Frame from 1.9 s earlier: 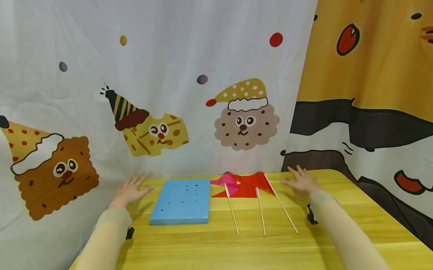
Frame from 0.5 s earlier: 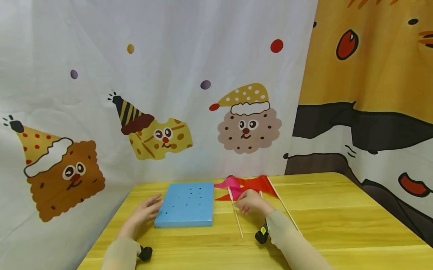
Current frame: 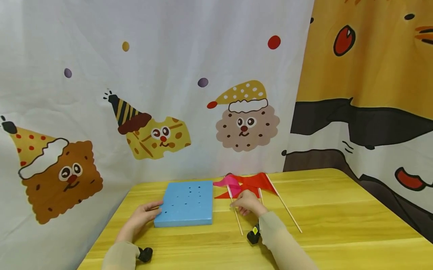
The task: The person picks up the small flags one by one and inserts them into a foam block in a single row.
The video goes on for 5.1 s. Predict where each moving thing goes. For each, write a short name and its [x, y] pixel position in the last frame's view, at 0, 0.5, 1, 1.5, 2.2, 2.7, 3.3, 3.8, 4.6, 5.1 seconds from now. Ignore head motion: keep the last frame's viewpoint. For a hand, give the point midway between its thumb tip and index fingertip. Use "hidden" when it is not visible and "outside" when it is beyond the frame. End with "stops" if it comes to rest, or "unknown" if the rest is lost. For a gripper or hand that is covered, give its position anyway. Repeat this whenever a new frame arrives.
pink flag on a stick: [231, 197] [229, 197] [230, 195] [228, 179] [212, 161] [187, 151] [179, 147] [175, 151] [171, 157] [169, 160]
right hand: [235, 207] [235, 210] [235, 206] [234, 194] [218, 178] [196, 171] [181, 166] [176, 169] [173, 173] [172, 177]

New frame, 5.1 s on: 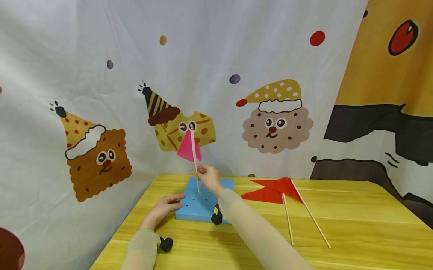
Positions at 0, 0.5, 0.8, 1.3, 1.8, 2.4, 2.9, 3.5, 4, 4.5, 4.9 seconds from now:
red flag on a stick: [284, 203] [284, 203] [284, 203] [284, 203] [284, 203] [286, 204] [288, 204] [291, 203] [290, 202] [286, 193] [280, 179]
right hand: [196, 172] [206, 173] [234, 177] [274, 191] [290, 206] [291, 213] [293, 214] [293, 208] [289, 204] [287, 196] [281, 185]

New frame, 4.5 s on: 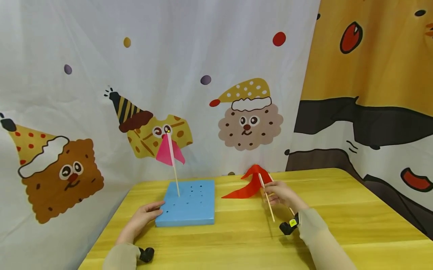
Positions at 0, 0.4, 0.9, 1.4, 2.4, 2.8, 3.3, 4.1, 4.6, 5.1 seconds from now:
red flag on a stick: [263, 187] [256, 174] [235, 163] [215, 156] [189, 147] [188, 148] [186, 150] [186, 154] stops
right hand: [265, 190] [257, 180] [237, 171] [218, 165] [189, 161] [188, 162] [187, 164] stops

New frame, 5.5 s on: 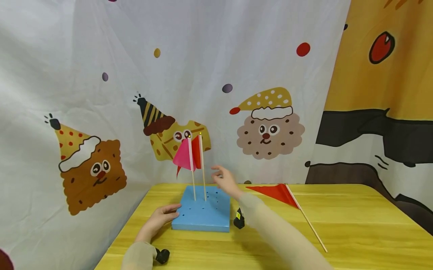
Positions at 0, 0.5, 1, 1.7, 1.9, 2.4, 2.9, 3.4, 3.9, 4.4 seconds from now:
red flag on a stick: [297, 204] [297, 204] [297, 204] [299, 204] [298, 205] [297, 204] [295, 204] [293, 197] [283, 176] [267, 164]
right hand: [213, 172] [266, 180] [302, 199] [309, 218] [309, 219] [305, 215] [300, 211] [297, 204] [289, 187] [274, 176]

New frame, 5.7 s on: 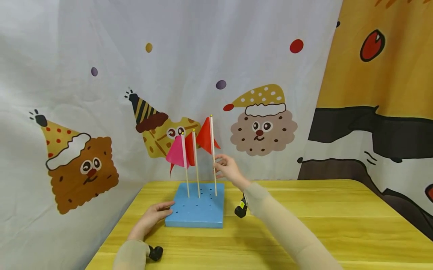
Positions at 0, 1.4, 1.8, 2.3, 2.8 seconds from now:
red flag on a stick: [212, 145] [207, 154] stops
right hand: [214, 162] [209, 171] [208, 173] [207, 172] [210, 169]

